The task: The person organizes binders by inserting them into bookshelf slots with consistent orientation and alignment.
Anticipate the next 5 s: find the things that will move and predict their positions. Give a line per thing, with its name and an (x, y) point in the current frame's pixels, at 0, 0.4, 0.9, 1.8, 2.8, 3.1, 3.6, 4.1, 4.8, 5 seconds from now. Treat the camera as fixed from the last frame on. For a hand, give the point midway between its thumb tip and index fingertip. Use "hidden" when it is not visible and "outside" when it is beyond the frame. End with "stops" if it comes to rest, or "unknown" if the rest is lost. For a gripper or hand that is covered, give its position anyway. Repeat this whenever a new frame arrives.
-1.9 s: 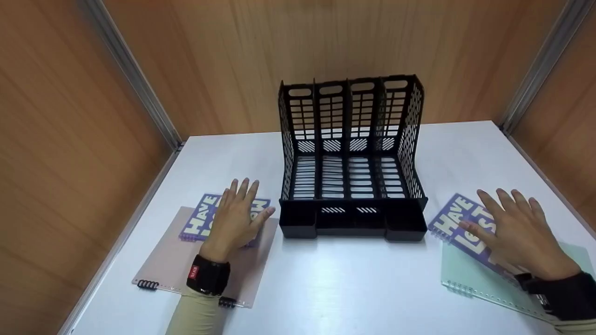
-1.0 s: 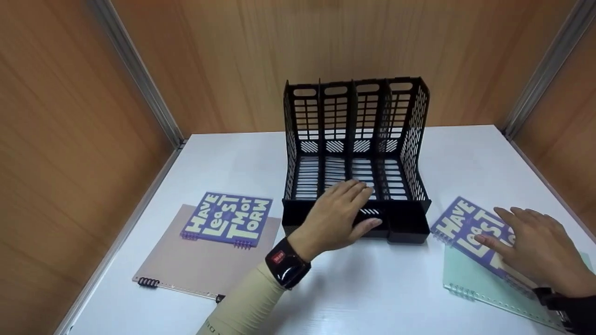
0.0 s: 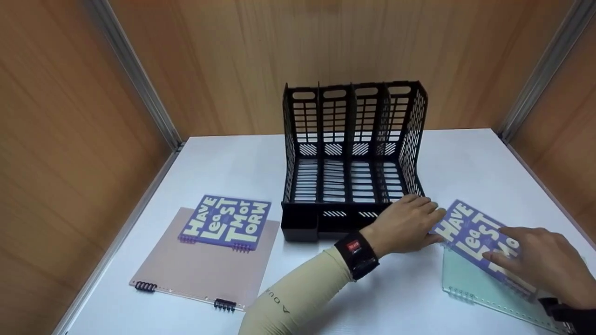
purple lettered notebook: (482, 243) (482, 243) (483, 240) (490, 241) (484, 223) (482, 211) (481, 189) (462, 173) (461, 168) (466, 169)
left hand: (440, 226) (459, 241) (461, 247) (452, 254) (473, 223) (481, 212) (484, 197) (468, 186) (457, 181) (405, 157)
right hand: (489, 245) (489, 255) (486, 258) (479, 266) (496, 246) (500, 236) (501, 232) (487, 220) (471, 197) (473, 191)

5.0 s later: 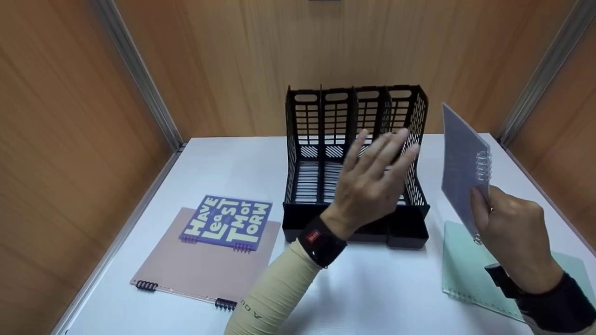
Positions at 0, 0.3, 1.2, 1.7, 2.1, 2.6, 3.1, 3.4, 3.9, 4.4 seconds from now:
purple lettered notebook: (465, 172) (477, 151) (452, 133) (433, 140) (421, 148) (410, 158) (417, 166) (414, 167) (420, 168) (421, 168)
left hand: (406, 160) (322, 146) (284, 189) stops
right hand: (472, 194) (472, 179) (437, 171) (419, 174) (414, 182) (412, 189) (413, 198) (414, 192) (421, 200) (418, 200)

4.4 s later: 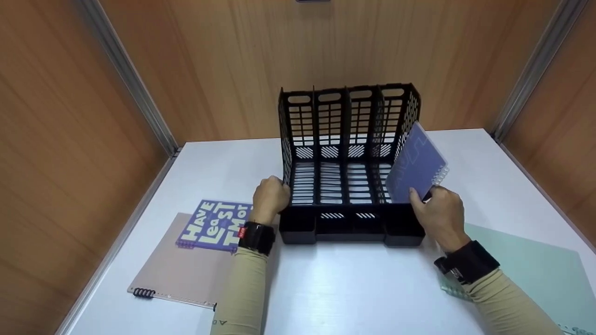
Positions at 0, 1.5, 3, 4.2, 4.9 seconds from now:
mint green spiral notebook: (517, 276) (517, 276) (517, 276) (502, 260) (500, 258)
left hand: (280, 191) (330, 175) (470, 265) (463, 288) (456, 275)
right hand: (414, 198) (439, 211) (500, 274) (481, 292) (487, 291)

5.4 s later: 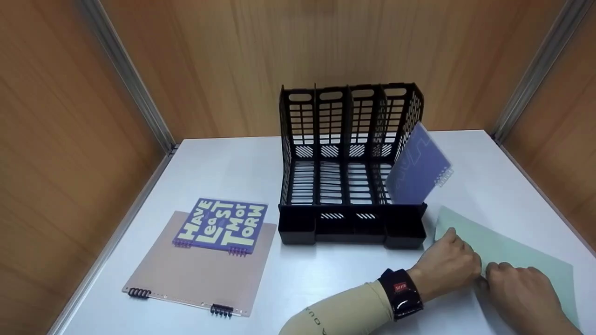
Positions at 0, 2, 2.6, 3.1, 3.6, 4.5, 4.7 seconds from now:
mint green spiral notebook: (503, 260) (511, 204) (545, 156) (553, 122) (492, 122) (417, 123) (412, 125)
left hand: (460, 262) (454, 200) (312, 148) (277, 164) (278, 183) stops
right hand: (490, 286) (515, 223) (565, 179) (580, 159) unknown

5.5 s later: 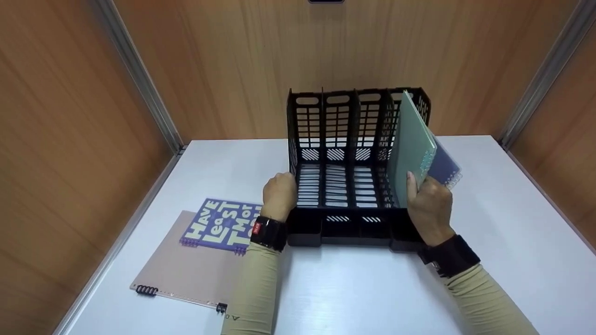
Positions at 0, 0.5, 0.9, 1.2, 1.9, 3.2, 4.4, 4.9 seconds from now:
mint green spiral notebook: (411, 152) (411, 155) (414, 154) (419, 155) (428, 155) stops
left hand: (286, 186) (285, 187) (285, 186) (285, 186) (285, 186) (290, 175) (229, 215) (212, 241)
right hand: (409, 181) (411, 193) (415, 192) (420, 191) (422, 187) (362, 210) (259, 248) (245, 249)

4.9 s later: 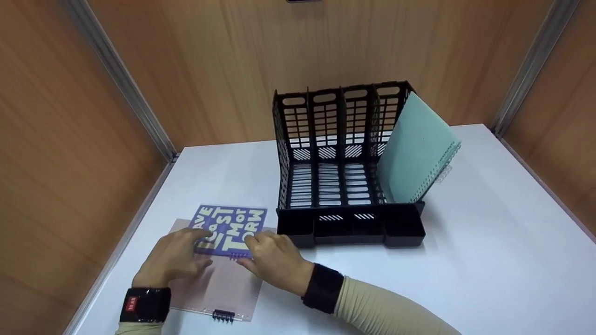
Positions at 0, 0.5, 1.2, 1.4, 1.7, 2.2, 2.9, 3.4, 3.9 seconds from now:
purple lettered notebook: (225, 230) (225, 230) (226, 231) (227, 230) (228, 231) (234, 235) (226, 213) (237, 185) (278, 155)
left hand: (207, 248) (209, 251) (216, 253) (217, 252) (215, 257) (216, 250) (220, 222) (253, 202) (257, 184)
right hand: (239, 254) (227, 258) (227, 257) (230, 254) (232, 260) (233, 256) (246, 234) (257, 216) (286, 196)

